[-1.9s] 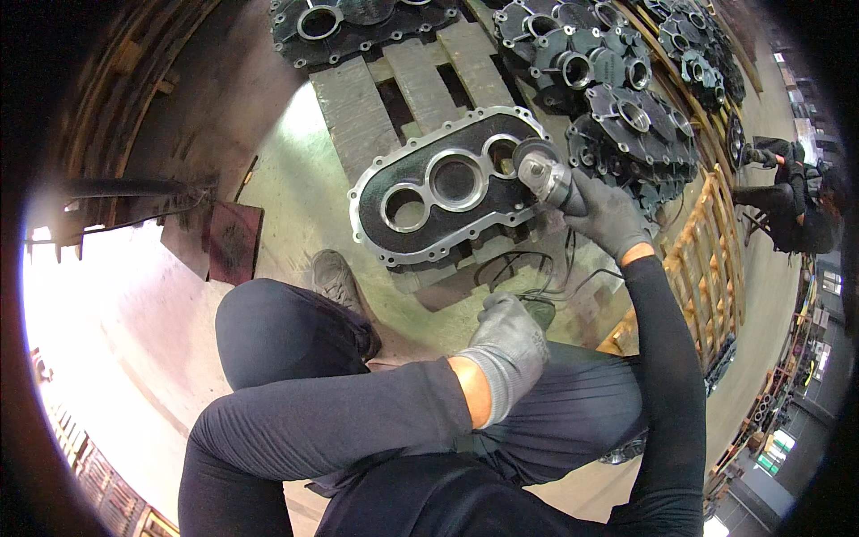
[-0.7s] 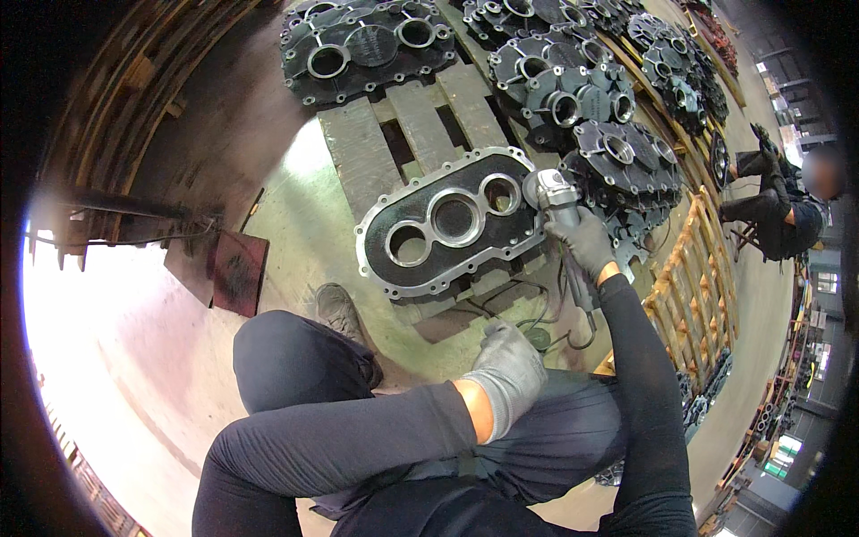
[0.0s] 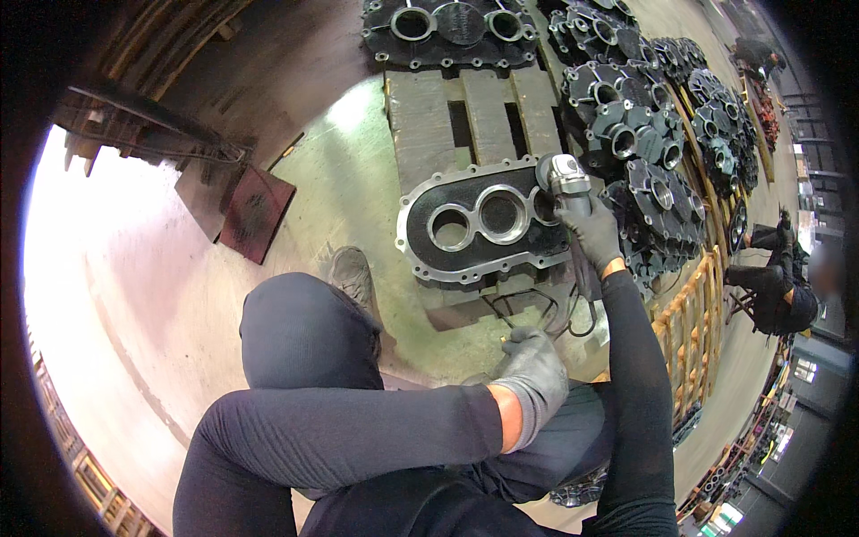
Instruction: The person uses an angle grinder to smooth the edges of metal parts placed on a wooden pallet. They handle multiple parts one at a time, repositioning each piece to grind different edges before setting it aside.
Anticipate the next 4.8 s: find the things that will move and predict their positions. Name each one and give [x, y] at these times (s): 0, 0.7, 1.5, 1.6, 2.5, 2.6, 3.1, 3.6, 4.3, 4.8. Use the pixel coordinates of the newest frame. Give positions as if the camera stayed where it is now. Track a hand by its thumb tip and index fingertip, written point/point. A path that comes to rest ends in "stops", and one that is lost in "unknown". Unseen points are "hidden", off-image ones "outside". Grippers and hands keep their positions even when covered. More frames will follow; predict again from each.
corded angle grinder: [576, 212] [523, 211] [463, 266] [464, 275] [504, 322] [514, 320] [549, 306] [562, 309] [590, 296] [617, 277]
right hand: [560, 212]/[575, 198] [504, 223]/[522, 195] [450, 287]/[463, 242] [451, 298]/[465, 253] [490, 343]/[504, 302] [498, 340]/[513, 301] [533, 317]/[548, 290] [547, 318]/[559, 297] [574, 299]/[587, 285] [604, 270]/[611, 263]

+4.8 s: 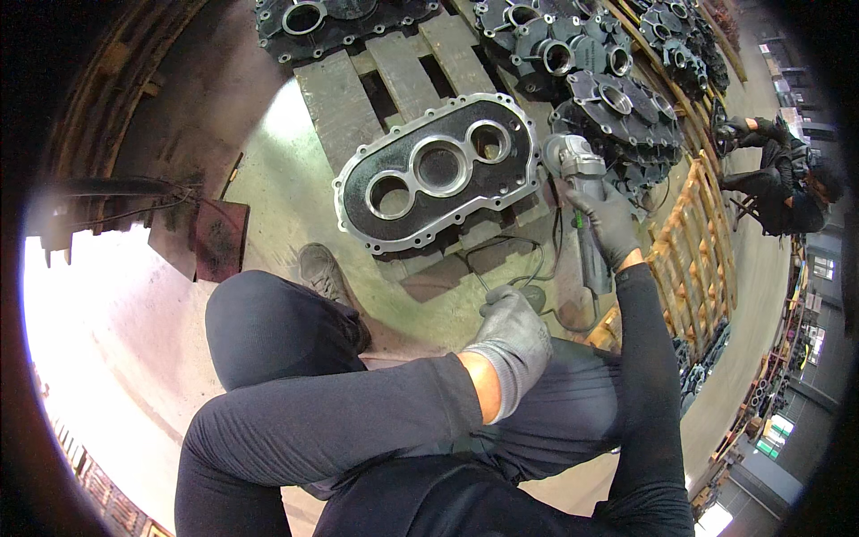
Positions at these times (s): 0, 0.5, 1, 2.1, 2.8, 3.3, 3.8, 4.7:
corded angle grinder: [588, 199] [571, 197] [581, 249] [568, 202] [552, 145] [527, 120] [484, 120] [407, 163]
left hand: [512, 361]/[516, 349] [508, 355]/[511, 340] [503, 355]/[503, 340] [501, 375]/[495, 355] [513, 346]/[512, 333] [515, 355]/[516, 338] [513, 362]/[519, 331] [487, 355]/[486, 332]
right hand: [570, 194]/[579, 186] [551, 190]/[567, 184] [564, 250]/[574, 236] [567, 172]/[555, 183] [541, 115]/[536, 131] [502, 91]/[508, 107] [449, 95]/[464, 112] [366, 145]/[387, 152]

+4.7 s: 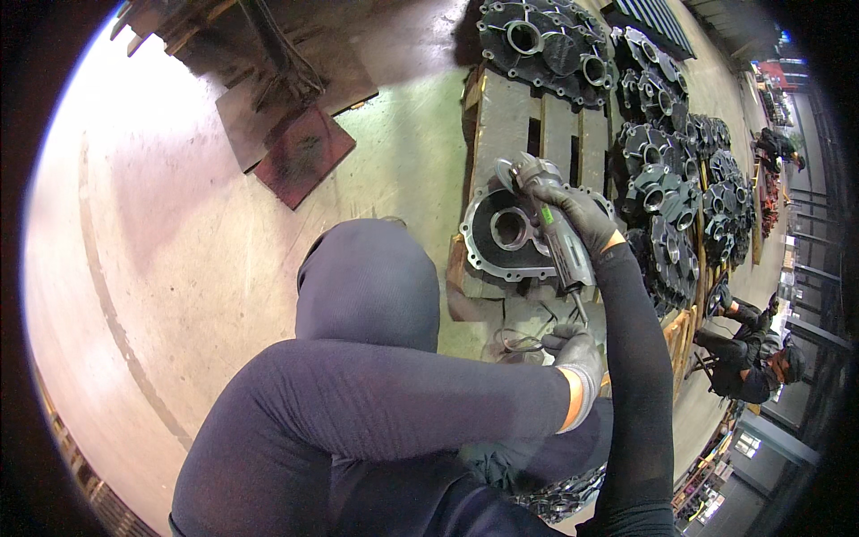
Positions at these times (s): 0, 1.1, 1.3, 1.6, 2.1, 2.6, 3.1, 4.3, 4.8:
corded angle grinder: [552, 220] [492, 262] [498, 284] [509, 309] [536, 321] [564, 326] [579, 332] [610, 333] [611, 305]
left hand: [550, 385]/[551, 368] [513, 397]/[518, 379] [508, 414]/[512, 399] [504, 423]/[509, 412] [501, 412]/[503, 402] [521, 402]/[518, 396] [523, 391]/[518, 386] stops
right hand: [540, 190]/[534, 198] [470, 264]/[494, 246] [481, 297]/[504, 271] [493, 328]/[513, 293] [522, 338]/[542, 296] [565, 335]/[573, 305] [565, 343]/[588, 309] [606, 322]/[607, 316] [624, 282]/[608, 284]

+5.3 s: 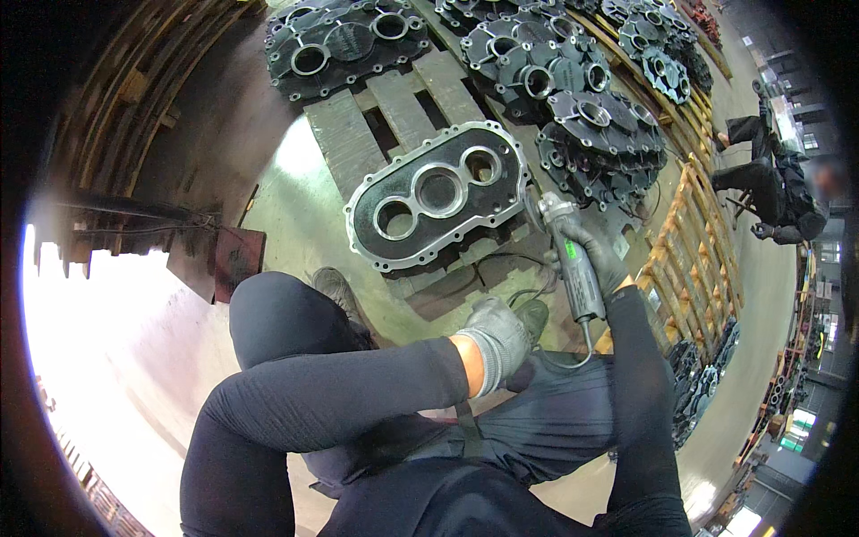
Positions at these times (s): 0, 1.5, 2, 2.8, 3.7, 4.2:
corded angle grinder: [573, 256] [541, 293] [669, 255] [647, 222] [622, 206] [613, 205]
black oval metal gearbox cover with three bores: [438, 195] [445, 192] [432, 194] [421, 132] [421, 127] [417, 121]
left hand: [508, 357]/[518, 335] [449, 207]/[443, 203] [458, 221]/[463, 195] [425, 138]/[422, 117] [406, 120]/[414, 90] [420, 110]/[408, 105]
right hand: [566, 227]/[556, 237] [557, 265]/[537, 264] [702, 222]/[670, 218] [675, 186]/[648, 192] [648, 166]/[618, 179] [637, 161]/[613, 174]

